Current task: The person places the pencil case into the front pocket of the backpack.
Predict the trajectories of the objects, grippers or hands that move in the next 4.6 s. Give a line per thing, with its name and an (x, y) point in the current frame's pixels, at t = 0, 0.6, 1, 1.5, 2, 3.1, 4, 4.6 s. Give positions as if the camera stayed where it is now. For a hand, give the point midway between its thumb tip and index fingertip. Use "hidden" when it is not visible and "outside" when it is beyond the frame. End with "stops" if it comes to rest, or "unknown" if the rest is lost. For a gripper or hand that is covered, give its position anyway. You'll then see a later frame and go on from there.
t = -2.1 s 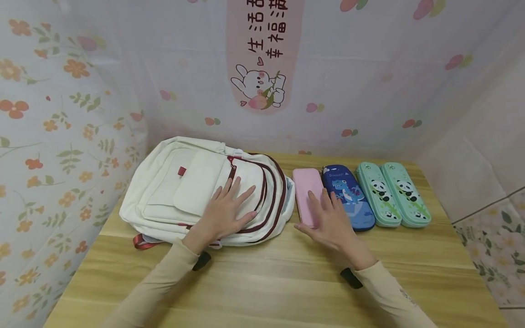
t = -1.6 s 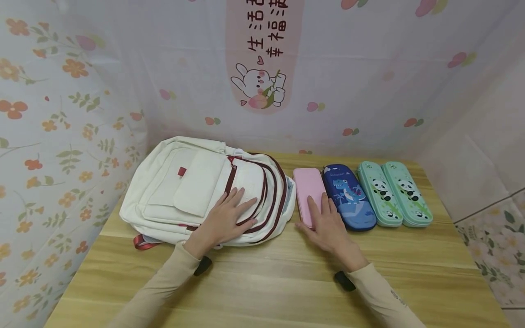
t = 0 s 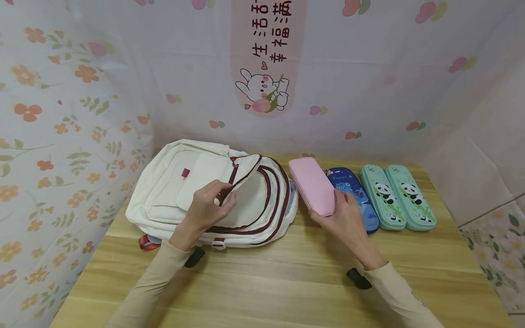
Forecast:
pink pencil case: (313, 186) (277, 186) (256, 192) (242, 200) (232, 202) (224, 208) (231, 210) (231, 210)
left hand: (234, 192) (222, 186) (209, 182) (201, 180) (195, 181) (193, 183) (198, 186) (200, 187)
right hand: (327, 201) (295, 199) (274, 202) (258, 202) (249, 204) (234, 208) (274, 188) (319, 191)

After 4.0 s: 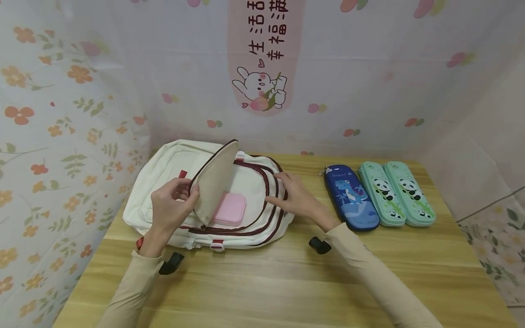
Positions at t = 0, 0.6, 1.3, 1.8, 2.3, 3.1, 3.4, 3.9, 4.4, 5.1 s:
blue dinosaur pencil case: (350, 196) (350, 196) (347, 194) (347, 194) (346, 194) (342, 187) (327, 184) (299, 182) (271, 185) (253, 185)
right hand: (273, 187) (319, 189) (357, 200) (358, 212) (358, 218) (356, 206) (343, 201) (318, 198) (293, 198) (275, 190)

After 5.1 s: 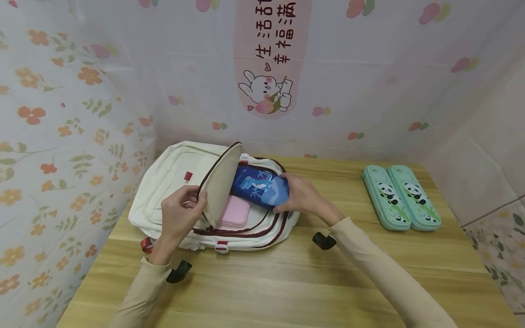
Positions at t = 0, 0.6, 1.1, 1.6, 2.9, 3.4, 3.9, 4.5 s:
blue dinosaur pencil case: (258, 187) (254, 182) (248, 181) (246, 181) (249, 182) (253, 182) stops
left hand: (205, 194) (207, 193) (209, 193) (213, 194) (217, 196) (221, 199) stops
right hand: (279, 192) (275, 185) (266, 182) (259, 181) (262, 179) (284, 177) (314, 178) (353, 190)

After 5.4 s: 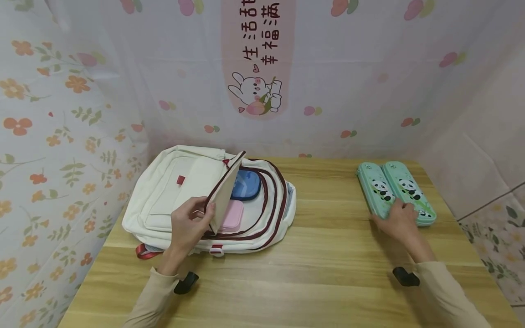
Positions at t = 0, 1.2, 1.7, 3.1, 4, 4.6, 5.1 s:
mint green panda pencil case: (378, 191) (366, 183) (337, 183) (269, 209) (252, 203) (239, 203) (236, 202)
left hand: (214, 205) (215, 205) (214, 205) (207, 195) (215, 192) stops
right hand: (387, 213) (382, 205) (354, 205) (300, 216) (283, 206) (268, 206) (255, 202)

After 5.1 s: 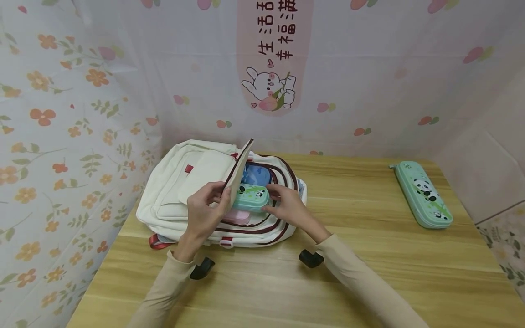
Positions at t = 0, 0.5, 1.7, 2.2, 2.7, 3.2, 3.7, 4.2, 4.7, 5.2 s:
mint green panda pencil case: (423, 194) (423, 194) (423, 194) (423, 194) (423, 194) (420, 191) (419, 191) (412, 189) (397, 181) (361, 177)
left hand: (231, 189) (233, 190) (235, 198) stops
right hand: (266, 198) (259, 196) (319, 183) (371, 181) (415, 186) (433, 203) (435, 216) (428, 212) (412, 203) (380, 197)

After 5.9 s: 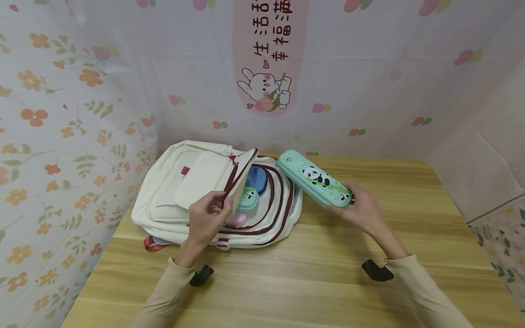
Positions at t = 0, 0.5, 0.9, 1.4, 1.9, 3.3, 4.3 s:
mint green panda pencil case: (315, 180) (289, 190) (284, 183) (274, 178) (265, 176) (253, 175) (259, 181)
left hand: (232, 200) (231, 197) (226, 193) (223, 189) (222, 187) (224, 188) (247, 197)
right hand: (337, 197) (316, 202) (317, 191) (305, 183) (295, 177) (269, 177) (285, 180)

